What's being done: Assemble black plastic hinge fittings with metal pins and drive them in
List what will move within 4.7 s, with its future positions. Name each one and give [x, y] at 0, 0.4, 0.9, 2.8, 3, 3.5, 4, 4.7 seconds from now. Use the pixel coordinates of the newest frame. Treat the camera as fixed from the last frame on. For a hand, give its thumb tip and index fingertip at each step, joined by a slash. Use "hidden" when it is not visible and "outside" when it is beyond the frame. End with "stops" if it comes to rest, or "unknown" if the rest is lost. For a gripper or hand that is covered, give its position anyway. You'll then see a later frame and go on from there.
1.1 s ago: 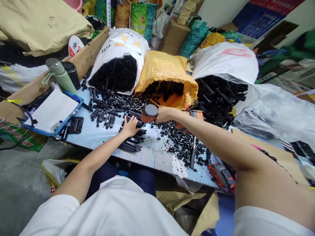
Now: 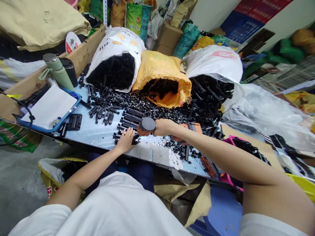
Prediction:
orange cordless drill: [150, 128] [150, 135] [213, 151] stops
black plastic hinge fitting: [125, 142] [125, 142] [126, 142] [152, 154] [151, 144] [157, 135] [161, 133] [159, 132]
left hand: [136, 144]/[135, 131] [135, 144]/[135, 132] [138, 144]/[139, 140] [143, 141]/[140, 147] [138, 138]/[135, 142] [150, 144]/[150, 133] [154, 144]/[154, 129] [152, 143]/[152, 128]
right hand: [155, 135]/[156, 133] [156, 143]/[156, 141] [209, 140]/[211, 144] [152, 133]/[152, 144] [171, 132]/[170, 140] [156, 141]/[157, 137] [164, 135]/[159, 142] [161, 134]/[157, 140]

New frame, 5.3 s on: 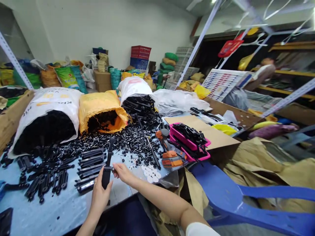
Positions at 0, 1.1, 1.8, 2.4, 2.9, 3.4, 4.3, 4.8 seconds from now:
black plastic hinge fitting: [107, 170] [107, 171] [107, 170] [106, 168] [106, 168] [106, 171] [104, 174] [110, 190]
left hand: [110, 178]/[103, 166] [110, 179]/[103, 166] [109, 181]/[102, 167] [109, 181]/[101, 167] [107, 183]/[99, 167] [109, 185]/[100, 170] [105, 185]/[101, 173] [104, 194]/[103, 194]
right hand: [113, 164]/[112, 172] [111, 166]/[113, 174] [108, 171]/[112, 173] [107, 169]/[111, 172] [107, 169]/[112, 174] [107, 173]/[111, 175] [109, 169]/[111, 174] [122, 192]/[127, 174]

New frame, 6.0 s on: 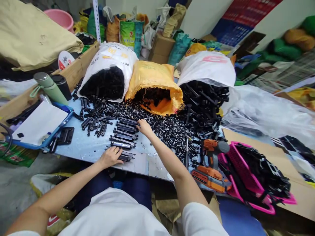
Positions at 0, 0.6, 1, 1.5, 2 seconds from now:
bunch of black hinge fittings: [125, 133] [125, 133] [125, 133] [123, 135] [124, 145]
left hand: [124, 163]/[123, 152] [125, 134]/[126, 128] [125, 135]/[127, 128] [124, 154]/[124, 156] [119, 147]/[119, 149]
right hand: [136, 125]/[137, 124] [133, 133]/[134, 130] [129, 130]/[133, 131] [131, 124]/[127, 121] [121, 137]/[122, 130]

